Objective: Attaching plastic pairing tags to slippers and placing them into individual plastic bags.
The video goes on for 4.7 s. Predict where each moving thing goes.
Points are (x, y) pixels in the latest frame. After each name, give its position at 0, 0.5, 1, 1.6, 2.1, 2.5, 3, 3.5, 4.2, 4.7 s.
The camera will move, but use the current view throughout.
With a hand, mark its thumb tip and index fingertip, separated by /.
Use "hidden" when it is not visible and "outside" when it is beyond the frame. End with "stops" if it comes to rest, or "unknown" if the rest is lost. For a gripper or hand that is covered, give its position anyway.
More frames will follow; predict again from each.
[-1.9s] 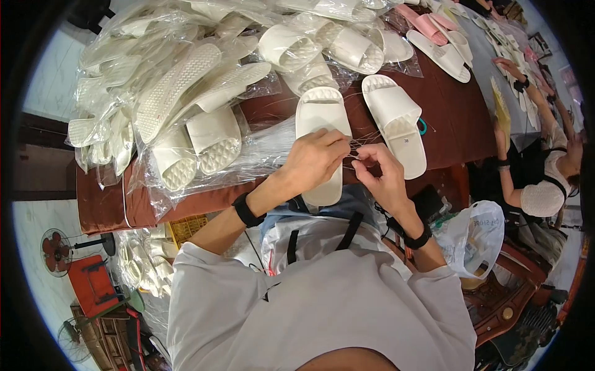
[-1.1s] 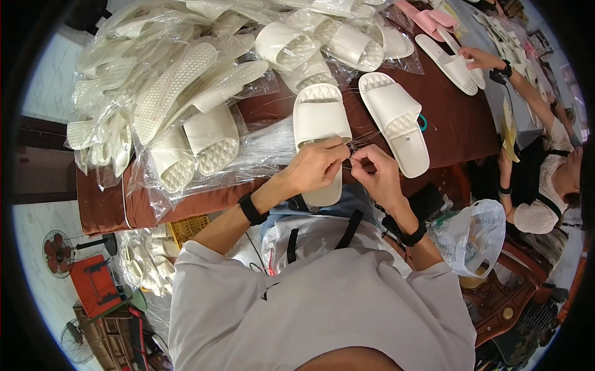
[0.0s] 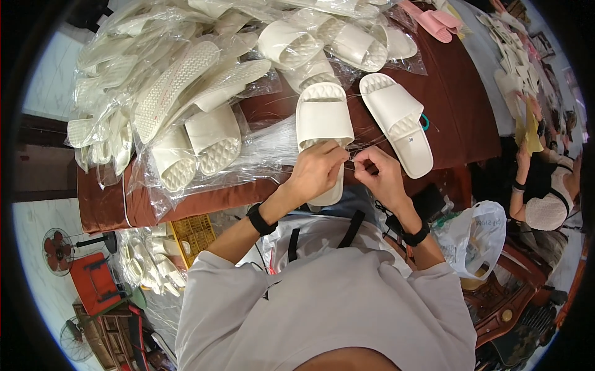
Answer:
white slide slipper: (324, 137) (325, 140) (327, 140) (327, 139) (327, 139) (327, 139) (327, 139) (327, 139) (413, 103) (459, 75)
white slide slipper: (397, 122) (397, 122) (397, 122) (397, 122) (397, 122) (397, 122) (397, 122) (396, 120) (450, 75) (481, 82)
thin plastic pairing tag: (351, 159) (337, 155) (333, 153) (334, 153) (331, 156) (330, 156) (330, 159) hidden hidden hidden
left hand: (340, 161)/(344, 157) (310, 157)/(314, 146) (318, 156)/(323, 145) (326, 158)/(328, 152) (322, 159)/(324, 152) (322, 161)/(324, 154) (323, 164)/(323, 158) (320, 158)/(311, 135) (339, 130)/(336, 95) (261, 137)/(261, 112)
right hand: (357, 166)/(360, 160) (364, 159)/(371, 154) (347, 153)/(347, 146) (343, 157)/(346, 151) (338, 162)/(338, 156) (338, 163)/(338, 157) (338, 163)/(337, 157) (373, 148)/(393, 131) (440, 93)/(443, 85) (471, 70)/(473, 68)

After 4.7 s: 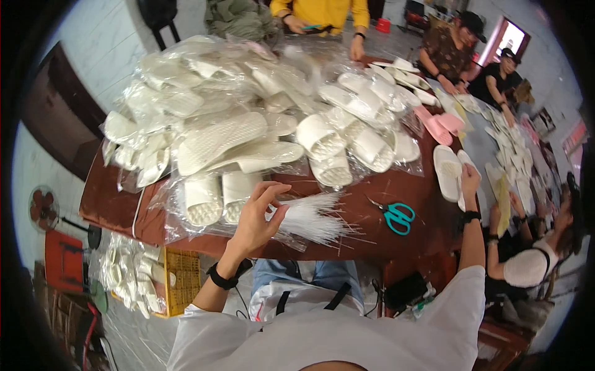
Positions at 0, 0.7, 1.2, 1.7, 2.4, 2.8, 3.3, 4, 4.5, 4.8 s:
white slide slipper: (353, 105) (353, 105) (349, 90) (384, 98) (384, 91) (383, 104) (364, 196) stops
white slide slipper: (372, 90) (372, 90) (354, 79) (334, 82) (334, 86) (328, 100) (354, 163) stops
clear plastic bag: (363, 96) (353, 93) (345, 81) (364, 63) (371, 28) (373, 37) (356, 130) (286, 209) (124, 183) (140, 193)
left hand: (281, 208)/(286, 189) (262, 200)/(267, 179) (236, 174)/(240, 151) (275, 152)/(279, 126) (274, 148)/(279, 119) (280, 154)/(285, 123) (318, 215)/(309, 134) (268, 233)/(231, 206) (94, 221)/(99, 199) (110, 229)/(116, 203)
right hand: (458, 166)/(461, 164) (382, 124)/(381, 115) (384, 68)/(385, 67) (406, 35)/(405, 32) outside outside outside (403, 98)/(385, 113) (384, 169)/(392, 166) (372, 155)/(370, 152)

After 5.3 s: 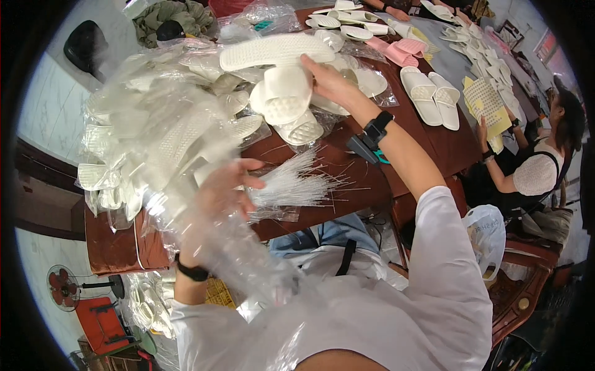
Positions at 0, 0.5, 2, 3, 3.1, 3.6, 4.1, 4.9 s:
white slide slipper: (286, 93) (290, 87) (290, 87) (290, 87) (290, 87) (290, 87) (286, 84) (221, 148)
white slide slipper: (276, 51) (265, 54) (265, 54) (265, 54) (265, 54) (265, 54) (265, 54) (304, 78)
clear plastic bag: (205, 195) (365, 176) (379, 168) stops
left hand: (231, 165)/(255, 164) (327, 148)/(332, 157) (208, 231)/(209, 220) (231, 217)/(232, 209) (226, 217)/(227, 208) (262, 152)/(262, 136) (281, 97)/(281, 98) (146, 110)/(161, 109)
right hand: (302, 55)/(296, 65) (379, 163)/(382, 142) (385, 258)/(383, 253) (367, 222)/(366, 219) (375, 228)/(374, 226) (406, 257)/(407, 255) (399, 201)/(398, 196) (315, 109)/(312, 76)

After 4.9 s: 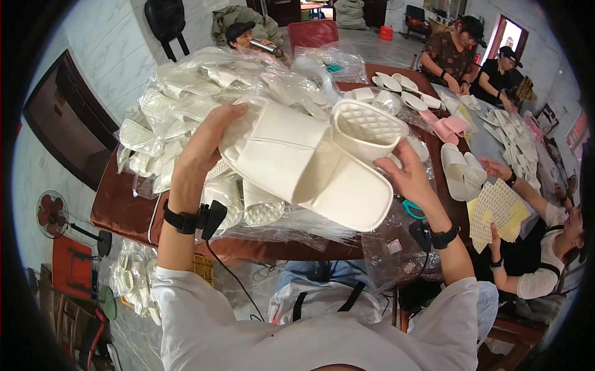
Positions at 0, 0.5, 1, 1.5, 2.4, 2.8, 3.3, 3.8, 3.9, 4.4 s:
white slide slipper: (302, 165) (303, 222) (316, 226) (318, 230) (323, 226) stops
white slide slipper: (367, 132) (387, 199) (380, 216) (370, 216) (365, 214) stops
left hand: (239, 104)/(247, 110) (307, 169)/(300, 173) (317, 187)/(310, 183) (318, 205)/(316, 200) (324, 197)/(324, 194) (322, 194)/(322, 193) (324, 197)/(325, 195) stops
right hand: (375, 161)/(379, 133) (408, 175)/(398, 175) (397, 194)/(387, 199) (384, 193)/(379, 197) (339, 196)/(338, 193) (331, 204)/(333, 200) (333, 195)/(333, 188) (333, 196)/(335, 191) (333, 197)/(335, 192) (335, 199)/(338, 197)

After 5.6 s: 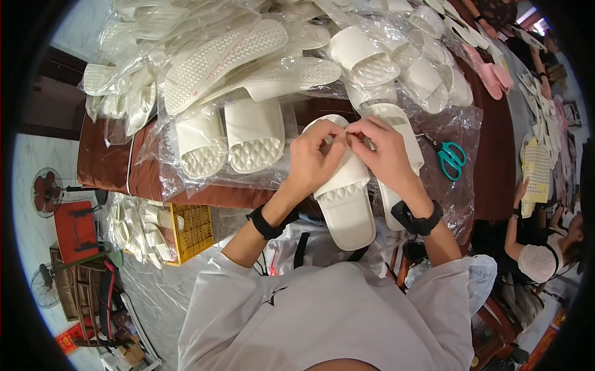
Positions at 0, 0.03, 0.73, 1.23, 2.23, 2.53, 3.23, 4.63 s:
white slide slipper: (341, 185) (341, 185) (341, 185) (341, 185) (341, 185) (344, 183) (477, 203) (511, 226)
white slide slipper: (396, 163) (396, 163) (396, 163) (396, 163) (396, 163) (397, 160) (444, 101) (516, 211)
left hand: (343, 135)/(340, 134) (342, 135)/(339, 135) (340, 139)/(338, 133) (335, 126)/(337, 118) (245, 49)/(277, 62) (145, 129)/(173, 135) (239, 139)/(258, 151) (301, 193)/(300, 190)
right hand: (352, 139)/(352, 132) (352, 139)/(352, 132) (412, 141)/(402, 133) (428, 172)/(427, 166) (413, 162)/(415, 151) (364, 179)/(382, 157) (464, 157)/(456, 151) (316, 204)/(318, 195)

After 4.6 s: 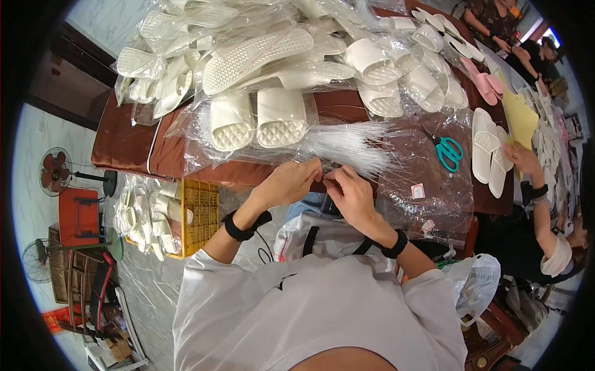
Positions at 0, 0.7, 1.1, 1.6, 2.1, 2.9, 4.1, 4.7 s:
bagged pair of white slippers: (274, 67) (274, 67) (274, 67) (274, 67) (274, 67) (274, 67) (338, 9) (346, 32)
bundle of white plastic tags: (344, 146) (344, 146) (351, 140) (350, 131) (346, 135) stops
left hand: (316, 173)/(315, 172) (317, 156)/(315, 153) (314, 145)/(311, 144) (314, 143)/(312, 142) (316, 153)/(315, 148) (296, 97)/(293, 67) outside outside
right hand: (328, 186)/(331, 177) (329, 192)/(324, 179) (338, 172)/(333, 161) (321, 162)/(332, 145) (328, 164)/(335, 155) (355, 95)/(357, 78) (378, 81)/(385, 64) (419, 40)/(413, 35)

